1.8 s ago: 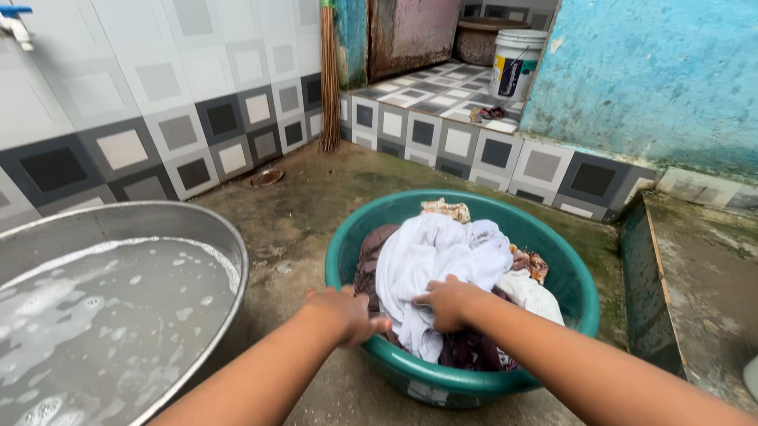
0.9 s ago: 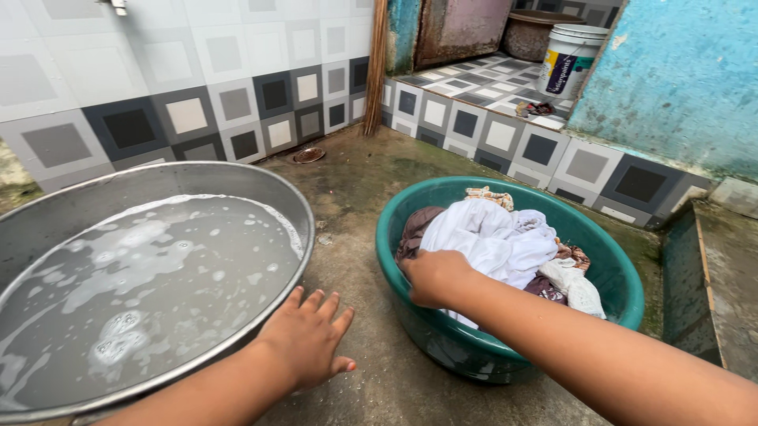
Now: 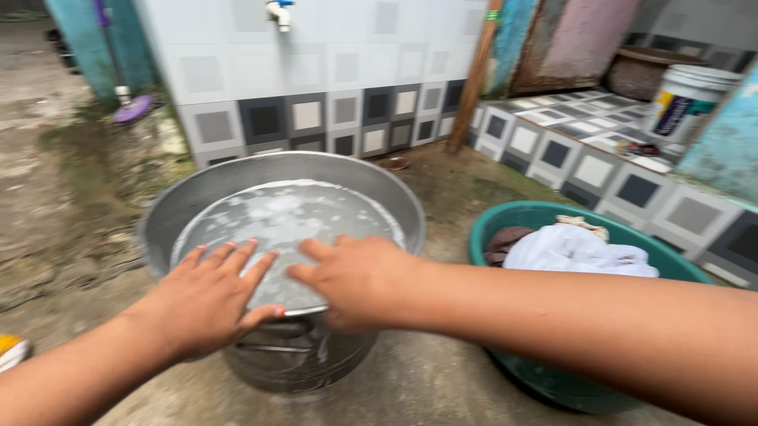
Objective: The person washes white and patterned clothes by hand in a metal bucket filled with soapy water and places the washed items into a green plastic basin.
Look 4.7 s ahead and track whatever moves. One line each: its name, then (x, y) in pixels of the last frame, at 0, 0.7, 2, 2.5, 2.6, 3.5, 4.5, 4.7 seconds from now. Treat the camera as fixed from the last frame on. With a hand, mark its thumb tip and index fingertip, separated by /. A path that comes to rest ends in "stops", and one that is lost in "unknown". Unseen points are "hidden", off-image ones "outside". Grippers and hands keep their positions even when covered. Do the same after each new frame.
white cloth with yellow and blue pattern: (12, 351) (12, 351) outside (123, 349) (182, 325) (415, 339) (401, 213) (396, 222)
left hand: (278, 311)/(270, 249) outside/(46, 389) (165, 283)/(185, 283) (178, 296)/(193, 286) (199, 315)/(194, 286) (424, 162)/(432, 147) (265, 154)/(271, 139) (399, 92)/(410, 44)
right hand: (340, 316)/(298, 272) outside/(118, 399) (119, 356)/(118, 349) (258, 240)/(236, 235) (311, 221)/(295, 213) (407, 252)/(393, 249) (535, 124)/(517, 130) (426, 180)/(403, 187)

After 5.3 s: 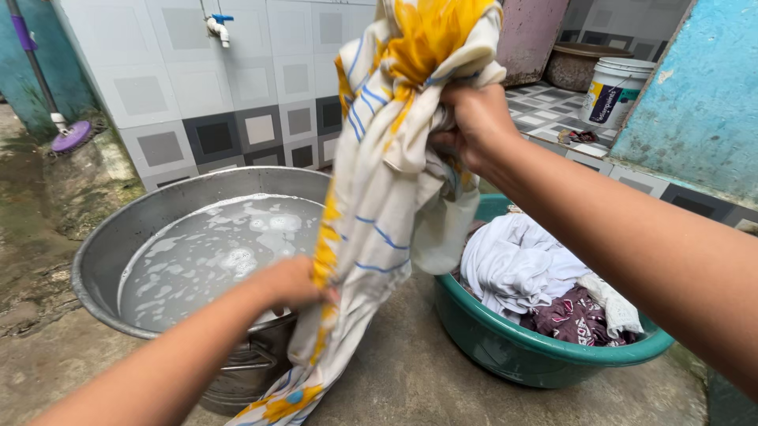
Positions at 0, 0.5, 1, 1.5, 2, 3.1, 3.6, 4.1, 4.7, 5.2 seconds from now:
white cloth with yellow and blue pattern: (385, 178) (291, 135) (283, 260) (287, 280) (282, 299) (294, 288) (286, 297) (287, 278) (272, 288) (268, 270)
left hand: (336, 299)/(326, 281) (128, 65)/(161, 62) (208, 310)/(197, 297) (215, 323)/(206, 322) (219, 255)/(210, 247) (290, 296)/(290, 286) (275, 284)/(274, 279) (266, 271)/(265, 255) (263, 252)/(261, 223) (273, 326)/(265, 317)
right hand: (437, 90)/(429, 83) (372, 97)/(381, 75) (261, 307)/(259, 280) (256, 330)/(266, 327) (294, 316)/(304, 316) (293, 322)/(288, 309) (295, 305)/(291, 303) (309, 334)/(256, 315) (317, 180)/(327, 170) (280, 333)/(278, 319)

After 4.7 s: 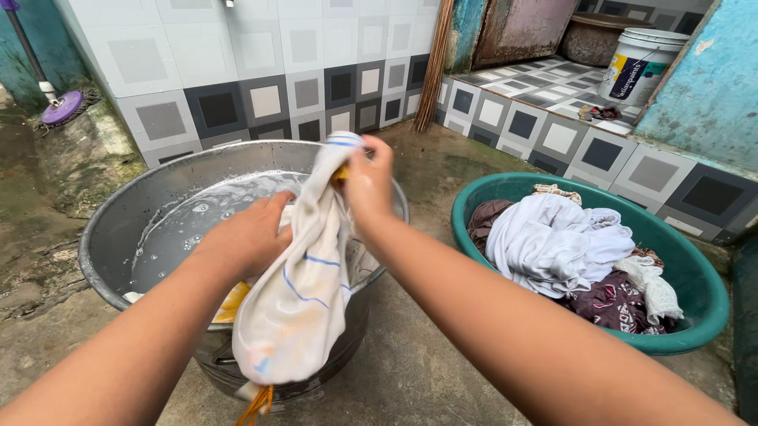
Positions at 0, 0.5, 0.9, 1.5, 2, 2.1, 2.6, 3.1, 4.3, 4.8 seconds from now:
white cloth with yellow and blue pattern: (302, 266) (290, 247) (290, 249) (287, 226) (290, 231) (287, 237) (295, 240) (303, 244) (296, 277) (280, 251)
left hand: (293, 228)/(288, 196) (297, 306)/(286, 295) (292, 291)/(280, 281) (281, 272)/(277, 260) (279, 280)/(273, 280) (279, 260)/(272, 261) (284, 259)/(271, 255) (271, 269)/(265, 264) (269, 278)/(268, 278) (220, 193)/(227, 187)
right hand: (351, 149)/(360, 139) (306, 313)/(301, 298) (313, 292)/(313, 288) (310, 270)/(312, 274) (297, 276)/(300, 267) (303, 284)/(306, 278) (298, 237)/(299, 231) (302, 278)/(295, 267) (313, 266)/(307, 263) (287, 198)/(284, 177)

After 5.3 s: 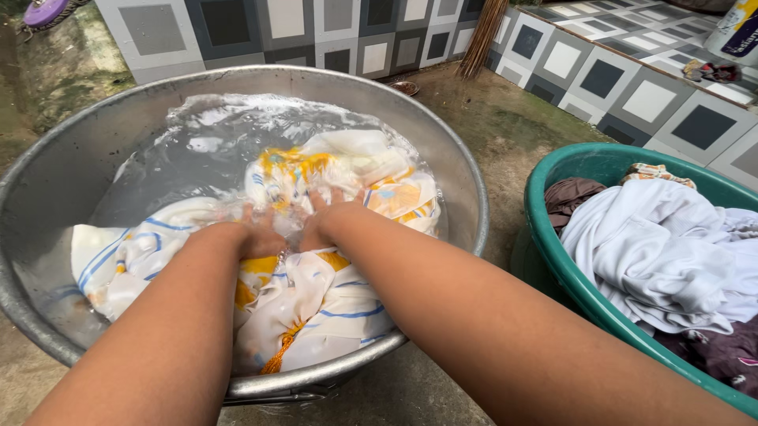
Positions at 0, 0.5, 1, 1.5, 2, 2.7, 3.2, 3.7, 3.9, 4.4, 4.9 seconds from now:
white cloth with yellow and blue pattern: (296, 248) (296, 269) (297, 261) (300, 268) (301, 257) (301, 252) (345, 271) (425, 202) (411, 195) (367, 204) (305, 212)
left hand: (284, 237)/(265, 229) (270, 256)/(267, 250) (270, 214)/(262, 217) (257, 223)/(256, 215) (272, 213)/(258, 198) (272, 232)/(272, 231) (394, 136)/(382, 129) (313, 288)/(330, 265) (251, 174)/(261, 174) (203, 107)/(202, 71) (205, 110)/(217, 91)
right hand: (288, 249)/(289, 202) (319, 251)/(320, 237) (305, 253)/(291, 216) (321, 216)/(317, 207) (316, 192)/(316, 185) (315, 247)/(311, 226) (348, 213)/(354, 199) (601, 35)/(644, 33) (620, 59)/(655, 51) (546, 135)/(526, 107) (340, 296)/(325, 207)

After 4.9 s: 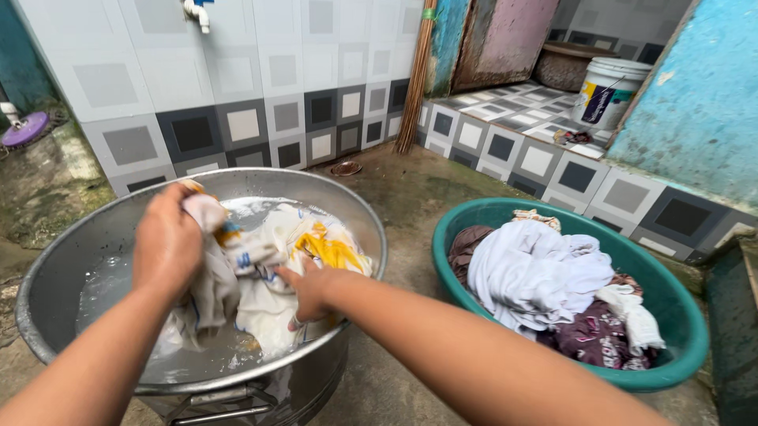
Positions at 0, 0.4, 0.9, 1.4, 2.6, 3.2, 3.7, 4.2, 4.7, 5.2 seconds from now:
white cloth with yellow and blue pattern: (261, 266) (289, 276) (280, 302) (256, 289) (255, 271) (268, 282) (261, 284) (266, 290) (283, 288) (387, 160)
left hand: (186, 205)/(193, 191) (250, 314)/(248, 293) (248, 310)/(253, 299) (261, 318)/(236, 273) (238, 295)/(239, 263) (232, 276)/(224, 278) (243, 286)/(239, 257) (229, 320)/(222, 315) (292, 161)/(284, 177) (334, 72)/(313, 54)
right hand: (293, 328)/(279, 263) (294, 345)/(285, 306) (298, 325)/(292, 306) (296, 327)/(296, 285) (283, 319)/(258, 283) (275, 267)/(293, 255) (268, 271)/(248, 236) (316, 337)/(296, 307) (255, 253)/(266, 201) (417, 80)/(407, 84)

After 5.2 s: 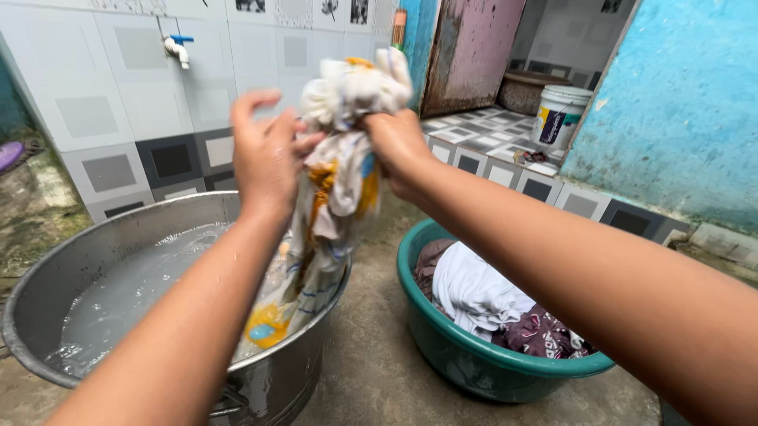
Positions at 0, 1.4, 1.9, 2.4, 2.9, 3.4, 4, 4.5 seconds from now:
white cloth with yellow and blue pattern: (338, 183) (401, 245) (457, 207) (465, 199) (451, 173) (399, 220) (437, 218) (466, 181)
left hand: (288, 113)/(272, 98) (464, 127)/(434, 97) (470, 287)/(417, 177) (451, 284)/(405, 173) (374, 191)/(373, 171) (350, 107)/(366, 106) (441, 181)/(415, 169) (437, 218)/(416, 173)
right hand: (360, 119)/(353, 121) (406, 202)/(393, 200) (489, 83)/(466, 101) (547, 49)/(519, 64) (557, 64)/(502, 86) (463, 299)/(432, 251) (453, 184)/(428, 180) (514, 129)/(460, 136)

